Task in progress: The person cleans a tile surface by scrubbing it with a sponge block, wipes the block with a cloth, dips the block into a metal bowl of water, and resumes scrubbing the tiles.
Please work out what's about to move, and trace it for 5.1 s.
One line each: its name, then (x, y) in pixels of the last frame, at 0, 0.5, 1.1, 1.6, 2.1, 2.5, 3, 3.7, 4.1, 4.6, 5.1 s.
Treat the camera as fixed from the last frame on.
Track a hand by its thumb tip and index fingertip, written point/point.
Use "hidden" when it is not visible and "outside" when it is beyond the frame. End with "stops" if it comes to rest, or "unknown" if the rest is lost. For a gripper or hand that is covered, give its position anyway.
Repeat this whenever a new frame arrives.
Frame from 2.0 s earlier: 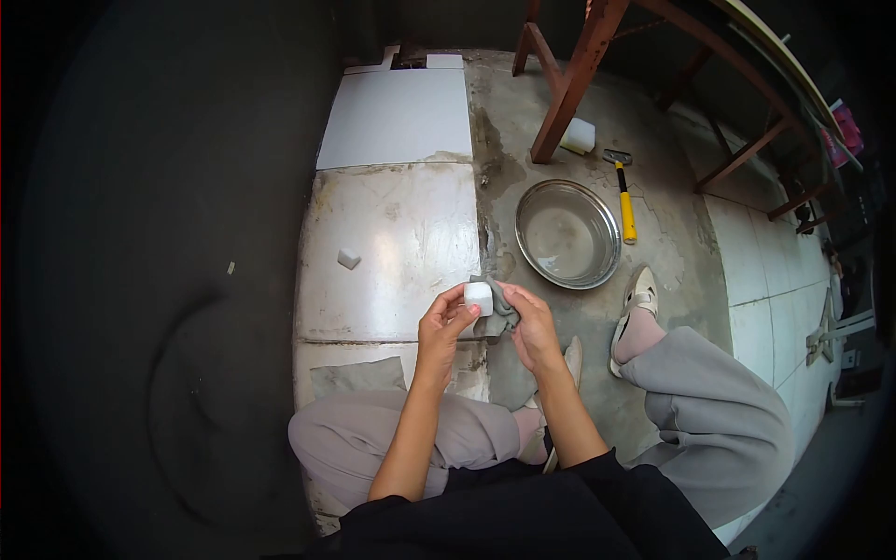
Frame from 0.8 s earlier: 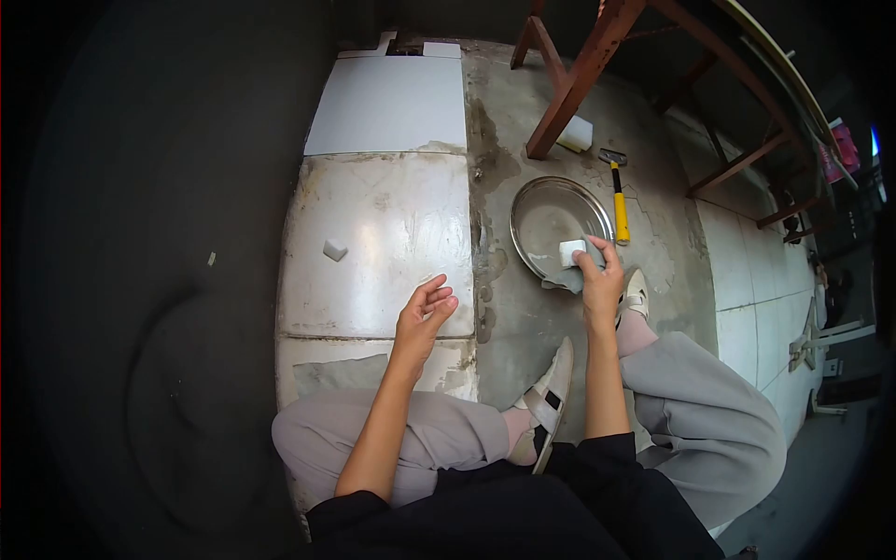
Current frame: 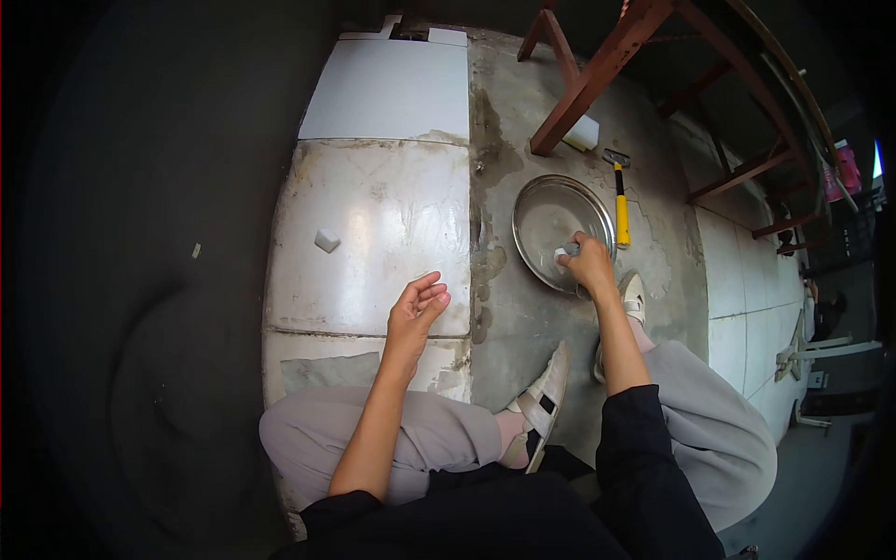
white sponge block: (561, 255) (493, 220) (434, 200) (420, 199) (416, 167) (409, 184) (408, 161) (403, 185) (401, 179) (401, 187) (403, 173)
crumpled grey cloth: (573, 251) (502, 248) (445, 201) (430, 200) (426, 167) (420, 184) (418, 161) (413, 186) (411, 179) (411, 187) (413, 173)
left hand: (448, 294)/(440, 277) (402, 229)/(398, 219) (372, 218)/(371, 212) (366, 224)/(365, 218) stops
right hand: (562, 254)/(575, 238) (502, 211)/(496, 206) (436, 205)/(443, 183) (423, 200)/(429, 178) (418, 171)/(425, 151) (412, 186)/(418, 165) (411, 168)/(416, 147) (407, 184)/(410, 163) (403, 178)/(408, 158) (404, 187)/(407, 165) (408, 175)/(410, 155)

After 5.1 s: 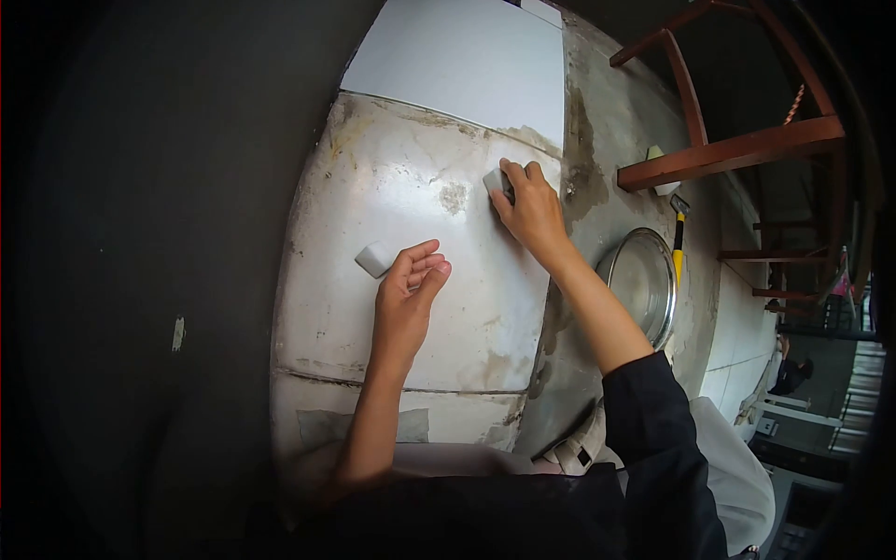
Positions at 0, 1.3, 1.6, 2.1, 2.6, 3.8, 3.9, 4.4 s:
white sponge block: (493, 182) (489, 197) (492, 200) (494, 215) (493, 243) (511, 164) (500, 206) (499, 141)
crumpled grey cloth: (507, 186) (503, 203) (505, 207) (508, 222) (504, 250) (521, 171) (513, 211) (508, 146)
right hand: (499, 188)/(507, 159) (492, 205)/(505, 177) (493, 211)/(507, 184) (496, 224)/(510, 192) (496, 246)/(508, 212) (510, 182)/(527, 165) (502, 219)/(515, 195) (503, 152)/(519, 138)

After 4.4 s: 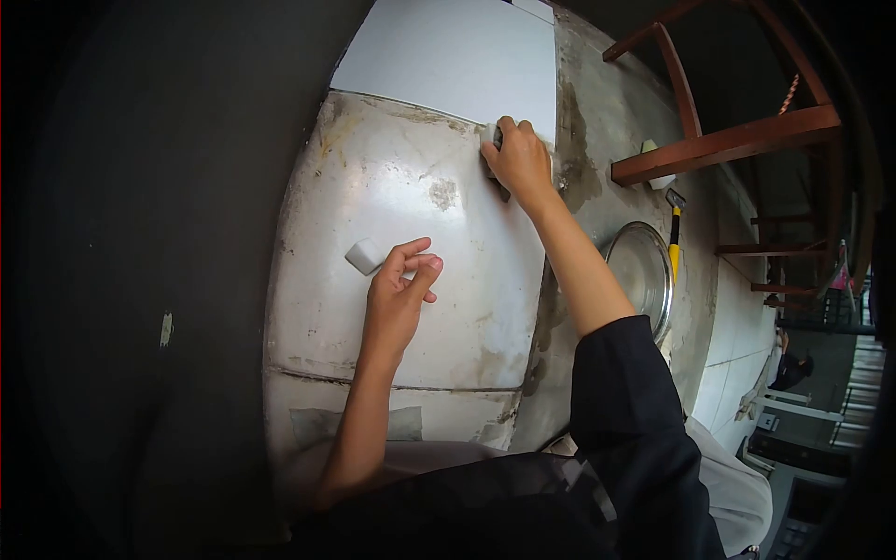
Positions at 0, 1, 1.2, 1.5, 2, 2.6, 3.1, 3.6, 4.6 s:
white sponge block: (489, 136) (492, 127) (544, 151) (528, 219) (512, 250) (501, 221) (491, 193) (487, 207) (489, 283)
crumpled grey cloth: (498, 141) (503, 132) (554, 156) (542, 225) (525, 258) (513, 227) (501, 197) (496, 213) (500, 290)
right hand: (493, 147)/(509, 133) (499, 136)/(512, 124) (540, 154)/(553, 142) (530, 228)/(543, 205) (516, 254)/(528, 226) (504, 233)/(513, 202) (491, 208)/(505, 186) (485, 229)/(498, 199) (489, 302)/(503, 270)

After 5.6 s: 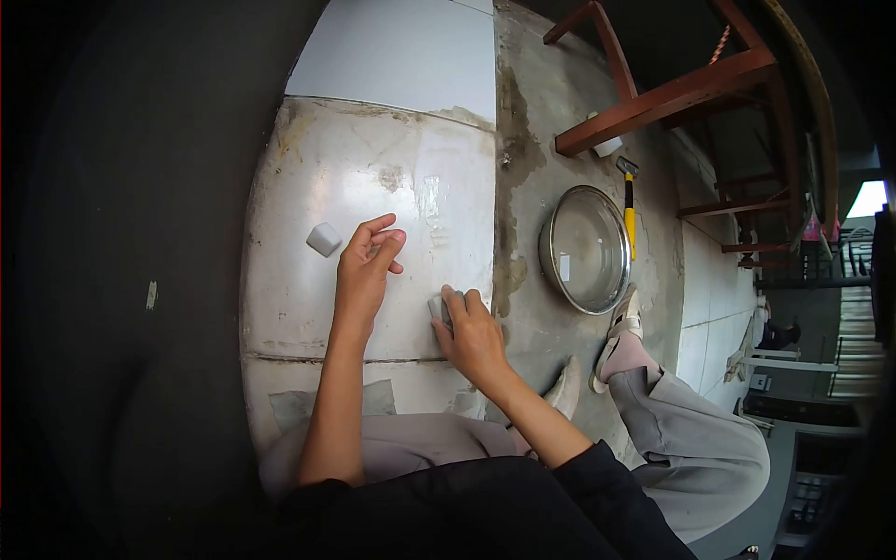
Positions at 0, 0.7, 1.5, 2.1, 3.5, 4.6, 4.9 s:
white sponge block: (437, 307) (432, 249) (445, 352) (436, 278) (439, 233) (457, 323) (486, 348)
crumpled grey cloth: (447, 311) (441, 253) (465, 343) (445, 283) (447, 236) (471, 311) (494, 378)
left hand: (402, 232)/(395, 219) (398, 232)/(391, 220) (394, 229)/(388, 217) (396, 233)/(387, 223) (393, 233)/(387, 222) (427, 299)/(409, 279) (452, 353)/(434, 329)
right hand: (439, 317)/(449, 282) (431, 268)/(443, 235) (446, 357)/(454, 325) (435, 302)/(448, 273) (442, 258)/(448, 228) (469, 331)/(462, 312) (495, 364)/(486, 333)

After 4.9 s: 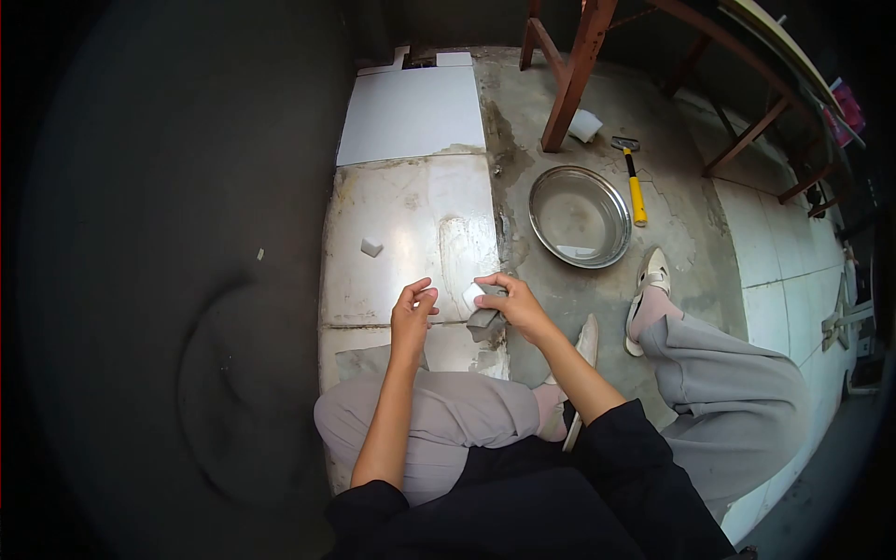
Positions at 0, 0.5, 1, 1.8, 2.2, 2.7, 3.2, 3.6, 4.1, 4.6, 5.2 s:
white sponge block: (473, 294) (474, 298) (465, 312) (451, 304) (464, 303) (468, 304) (467, 303) (470, 306) (462, 305) stops
crumpled grey cloth: (486, 319) (497, 321) (492, 324) (508, 310) (487, 308) (486, 312) (498, 301) (507, 284) (482, 282) (486, 292) (488, 287)
left hand: (436, 290)/(432, 282) (472, 307)/(460, 291) (459, 312)/(459, 297) (441, 308)/(442, 291) (461, 309)/(456, 292) (466, 311)/(457, 292) (463, 308)/(460, 296) (466, 310)/(466, 301) (461, 310)/(459, 298) (458, 309)/(459, 298) (460, 309)/(447, 290)
right hand: (480, 304)/(475, 284) (497, 305)/(483, 281) (497, 312)/(490, 297) (514, 300)/(507, 297) (499, 299)/(488, 297) (486, 308)/(482, 294) (509, 298)/(509, 291) (525, 286)/(536, 265) (489, 308)/(485, 291) (489, 311)/(493, 285) (489, 308)/(492, 300)

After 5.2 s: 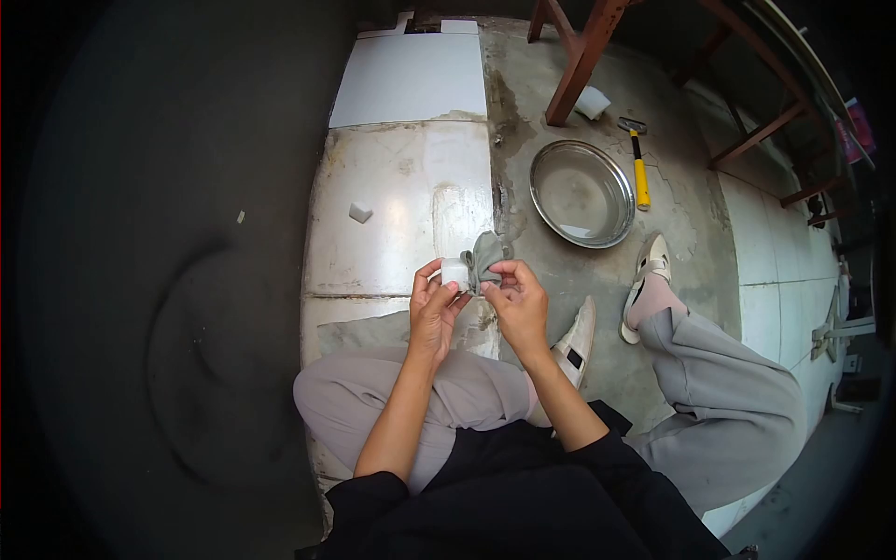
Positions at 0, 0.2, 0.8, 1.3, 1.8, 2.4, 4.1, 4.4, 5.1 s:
white sponge block: (454, 273) (448, 271) (463, 278) (444, 271) (450, 267) (457, 260) (577, 193) (576, 201) (486, 221)
crumpled grey cloth: (484, 259) (480, 261) (490, 271) (537, 240) (558, 115) (545, 130) stops
right hand: (483, 283)/(488, 273) (476, 284)/(482, 271) (493, 276)/(496, 261) (553, 229)/(549, 223) (568, 98)/(568, 114) (513, 173)/(514, 164) (577, 193)/(580, 183) (573, 211)/(577, 185) (492, 230)/(487, 201)

